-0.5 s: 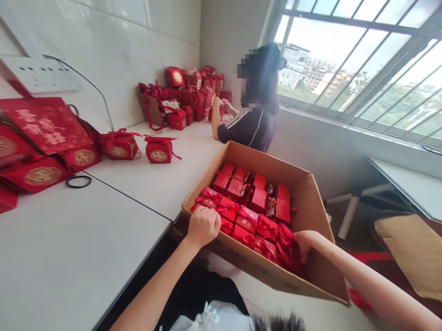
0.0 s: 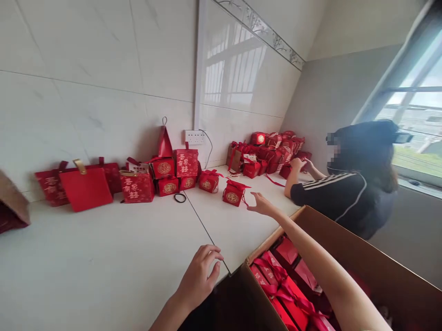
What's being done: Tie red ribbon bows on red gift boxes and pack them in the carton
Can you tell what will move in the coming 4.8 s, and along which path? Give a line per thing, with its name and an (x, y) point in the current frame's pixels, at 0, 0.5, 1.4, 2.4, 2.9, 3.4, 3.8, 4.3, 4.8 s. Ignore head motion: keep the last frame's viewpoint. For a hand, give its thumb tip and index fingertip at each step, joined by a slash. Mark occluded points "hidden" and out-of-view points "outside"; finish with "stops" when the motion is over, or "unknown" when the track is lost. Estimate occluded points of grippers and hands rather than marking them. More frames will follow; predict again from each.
red gift box with gold emblem and red cord handle: (234, 192) (197, 216) (133, 300) (139, 320) (136, 310) (144, 311) (147, 313) (153, 311) (146, 316)
left hand: (217, 263)/(224, 263) (171, 277)/(164, 255) (99, 303)/(106, 296) (112, 304)/(104, 316) (101, 324)/(109, 317) (126, 321)/(135, 317) (134, 315)/(136, 323) (138, 313)/(139, 317) (128, 306)/(128, 288)
right hand: (248, 203)/(249, 196) (194, 226)/(212, 199) (141, 277)/(154, 290) (155, 286)/(170, 303) outside outside outside (171, 294)/(185, 313) (169, 264)/(183, 284)

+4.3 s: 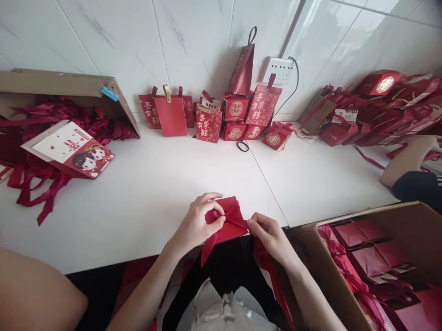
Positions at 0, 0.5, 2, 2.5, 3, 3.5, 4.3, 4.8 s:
red gift box with gold emblem and red cord handle: (227, 220) (224, 221) (259, 214) (308, 214) (417, 283) (406, 276) outside outside
left hand: (222, 217)/(222, 220) (218, 210)/(215, 199) (261, 243)/(263, 250) (276, 203)/(276, 207) (326, 228)/(327, 225) unknown
right hand: (248, 217)/(255, 233) (250, 195)/(259, 214) (258, 222)/(293, 202) (316, 235)/(342, 210) outside/(389, 256) (438, 286)/(377, 256) (405, 298)/outside (424, 316)/outside

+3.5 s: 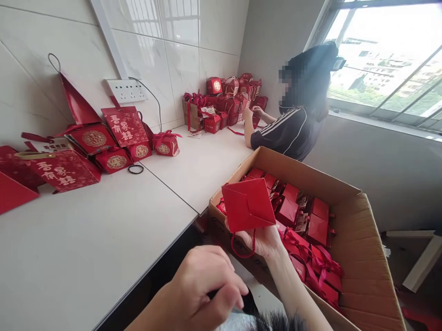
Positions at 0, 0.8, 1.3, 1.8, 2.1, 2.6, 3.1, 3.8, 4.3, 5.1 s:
red gift box with gold emblem and red cord handle: (248, 205) (248, 208) (255, 212) (259, 214) (271, 210) (256, 206) (235, 207) (233, 208) (235, 205) hidden
left hand: (238, 301)/(254, 311) (247, 228)/(250, 228) (256, 235)/(259, 233) (255, 233)/(258, 229) (220, 198)/(218, 202) (221, 217)/(220, 201) (217, 222)/(224, 208) (229, 222)/(224, 216) (235, 218)/(230, 207) (159, 211)/(165, 213)
right hand: (257, 200)/(236, 204) (246, 221)/(267, 203) (254, 224)/(279, 205) (256, 228)/(283, 208) (282, 209)/(264, 209) (254, 213)/(268, 201) (235, 221)/(238, 206) (234, 229)/(233, 203) (240, 217)/(236, 219) (161, 151)/(168, 138)

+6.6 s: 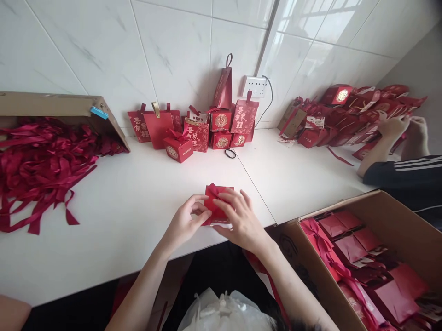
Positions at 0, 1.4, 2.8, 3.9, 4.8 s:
left hand: (210, 210)/(209, 201) (218, 197)/(215, 202) (217, 195)/(221, 197) (208, 190)/(202, 203) (209, 194)/(202, 208)
right hand: (216, 220)/(215, 202) (207, 226)/(202, 231) (227, 185)/(233, 196) (231, 188)/(239, 202) (230, 211)/(234, 187)

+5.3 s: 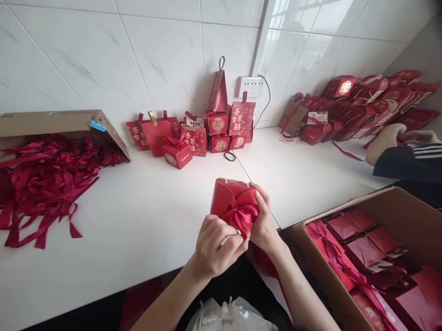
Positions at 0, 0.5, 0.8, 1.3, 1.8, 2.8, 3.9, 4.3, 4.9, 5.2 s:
red gift box with gold emblem and gold cord handle: (233, 205) (289, 215) (335, 230) (417, 270) (430, 281) outside (363, 230) (379, 230) (351, 226) (337, 222)
left hand: (243, 232)/(240, 242) (297, 263)/(301, 275) (320, 245)/(320, 256) (314, 225)/(306, 230) outside outside (322, 255)/(324, 258) (322, 255)/(326, 258) (338, 260)/(340, 257) (347, 267)/(339, 250)
right hand: (238, 214)/(259, 193) (292, 223)/(331, 215) (304, 236)/(363, 216) (439, 276)/(381, 255) outside/(396, 271) (405, 306)/outside (344, 236)/(374, 230) (356, 238)/(385, 231) (328, 228)/(335, 220) (318, 215)/(327, 218)

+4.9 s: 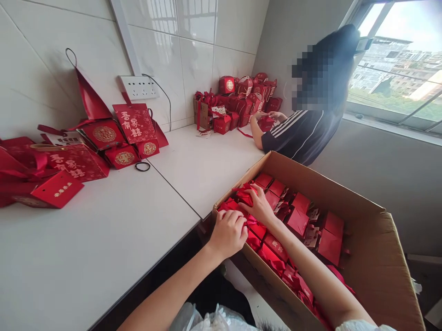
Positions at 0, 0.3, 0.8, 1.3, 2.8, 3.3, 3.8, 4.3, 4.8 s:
red gift box with gold lettering and bow: (50, 187) (50, 187) (50, 187) (50, 187) (50, 187) (26, 193) (51, 226) (96, 260) (91, 269)
left hand: (244, 227)/(246, 223) (251, 228)/(247, 217) (251, 230)/(244, 227) (251, 229)/(244, 225) (237, 254)/(237, 224) (68, 197)/(8, 204) (49, 230)/(43, 203) (65, 251)/(88, 233) (95, 257)/(103, 245)
right hand: (239, 203)/(243, 194) (232, 195)/(239, 195) (233, 199)/(236, 190) (240, 205)/(245, 189) (260, 195)/(251, 198) unknown

